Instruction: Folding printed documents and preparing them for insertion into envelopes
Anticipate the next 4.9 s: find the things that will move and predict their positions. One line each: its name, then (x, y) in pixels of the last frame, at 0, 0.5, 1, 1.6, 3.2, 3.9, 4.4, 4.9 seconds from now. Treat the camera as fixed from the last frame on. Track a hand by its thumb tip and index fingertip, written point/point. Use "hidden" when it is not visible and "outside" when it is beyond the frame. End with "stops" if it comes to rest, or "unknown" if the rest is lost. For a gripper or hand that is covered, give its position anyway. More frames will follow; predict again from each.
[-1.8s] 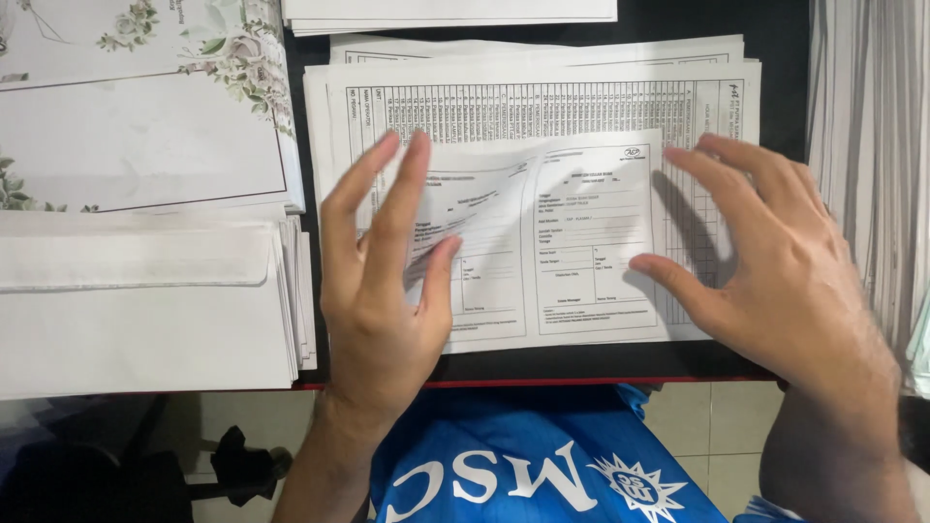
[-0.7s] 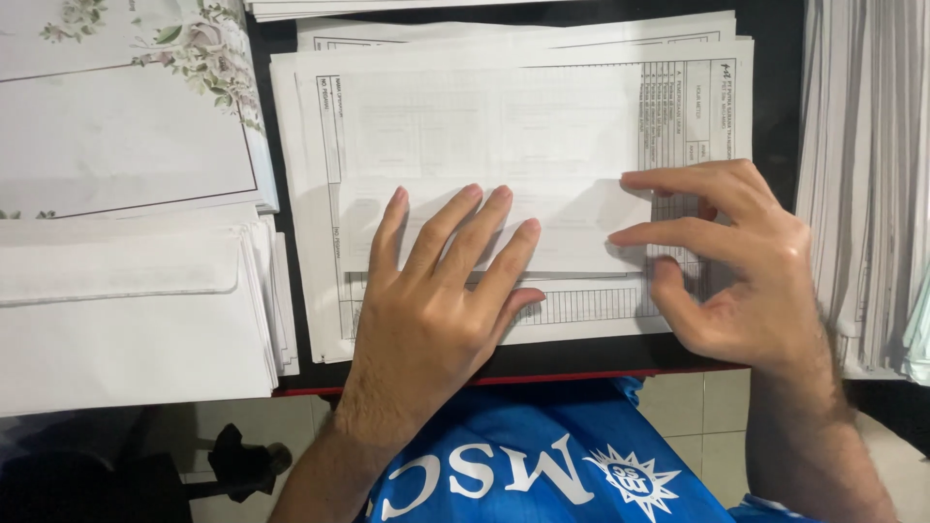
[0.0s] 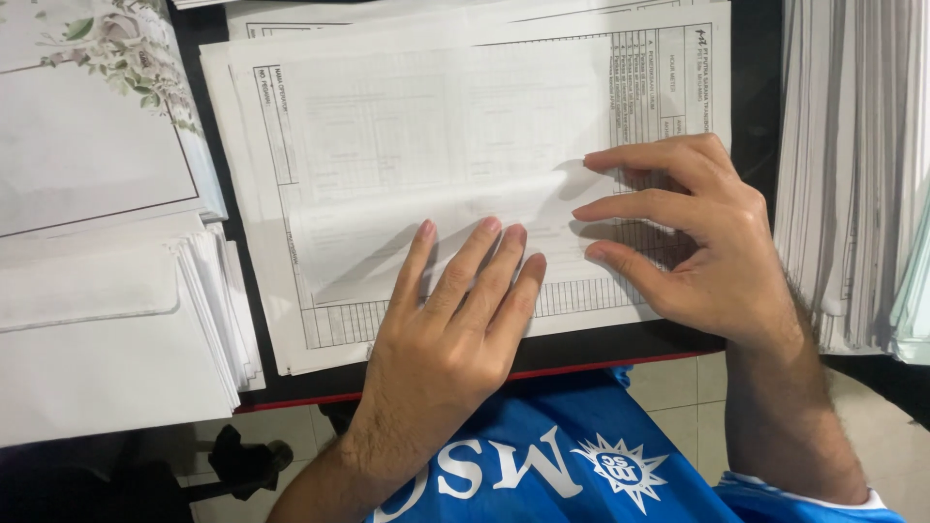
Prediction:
small white printed form: (453, 171) (458, 174) (457, 175) (459, 171) (477, 161) (459, 173) stops
left hand: (519, 286)/(535, 262) (533, 287)/(541, 272) (535, 288)/(542, 273) (541, 294)/(543, 277) (544, 338)/(512, 277) (522, 323)/(517, 274) stops
right hand: (586, 251)/(583, 218) (588, 258)/(587, 220) (587, 256)/(586, 221) (583, 265)/(583, 227) (602, 257)/(601, 216) (588, 268)/(573, 213) (648, 239)/(489, 228) (605, 270)/(497, 180)

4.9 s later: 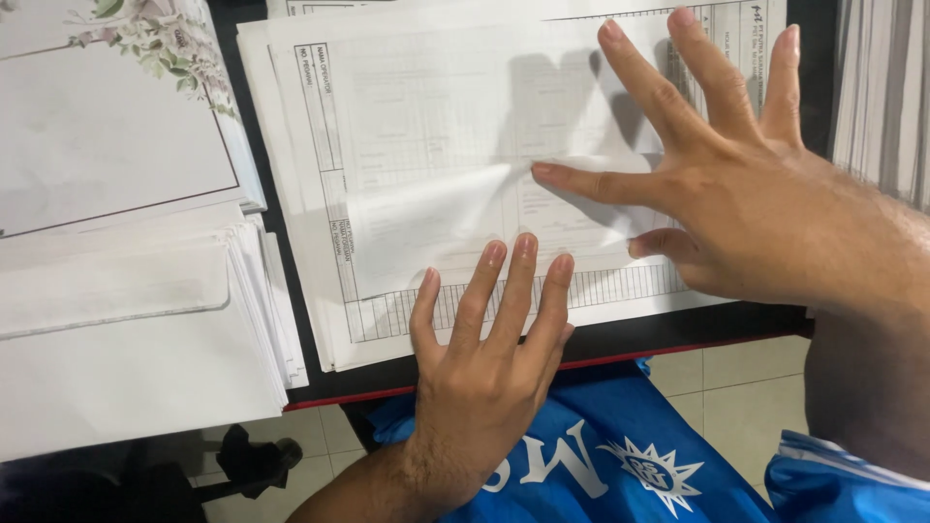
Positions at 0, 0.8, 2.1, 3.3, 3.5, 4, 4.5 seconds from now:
small white printed form: (506, 154) (507, 157) (513, 151) (525, 151) (508, 155) stops
right hand: (649, 255)/(543, 162) (654, 250)/(612, 160) (655, 253)/(621, 156) unknown

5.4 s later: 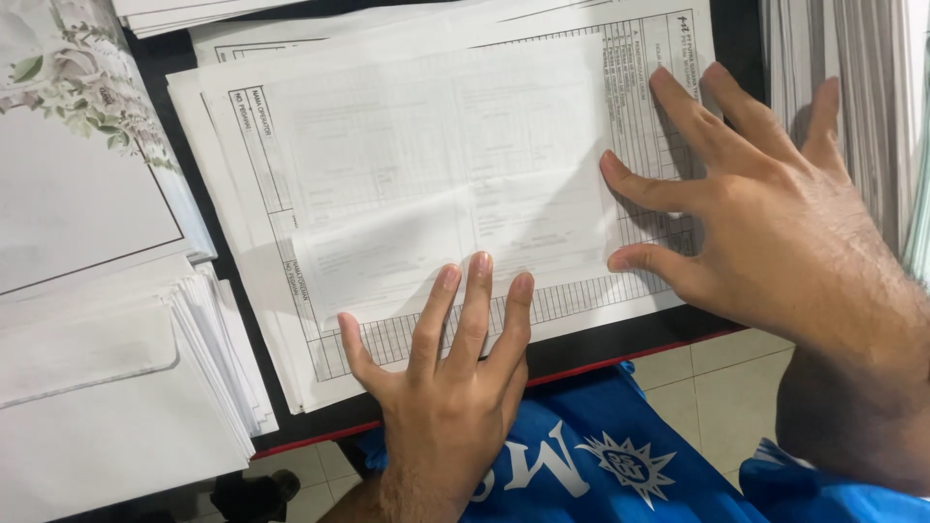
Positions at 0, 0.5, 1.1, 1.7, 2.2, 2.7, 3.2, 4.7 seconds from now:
small white printed form: (450, 177) (456, 183) (452, 185) (436, 195) (435, 200) (457, 181) stops
left hand: (524, 329)/(530, 278) (535, 335)/(529, 292) (531, 330)/(521, 305) (521, 340)/(533, 309) (524, 341)/(525, 322) (530, 331)/(529, 280) (535, 342)/(527, 278) (505, 334)/(414, 200)
right hand: (624, 269)/(614, 167) (506, 336)/(447, 244) (480, 294)/(439, 209) (311, 332)/(297, 225) (361, 283)/(337, 215) (549, 250)/(503, 181) (602, 250)/(582, 167) (621, 260)/(638, 177)

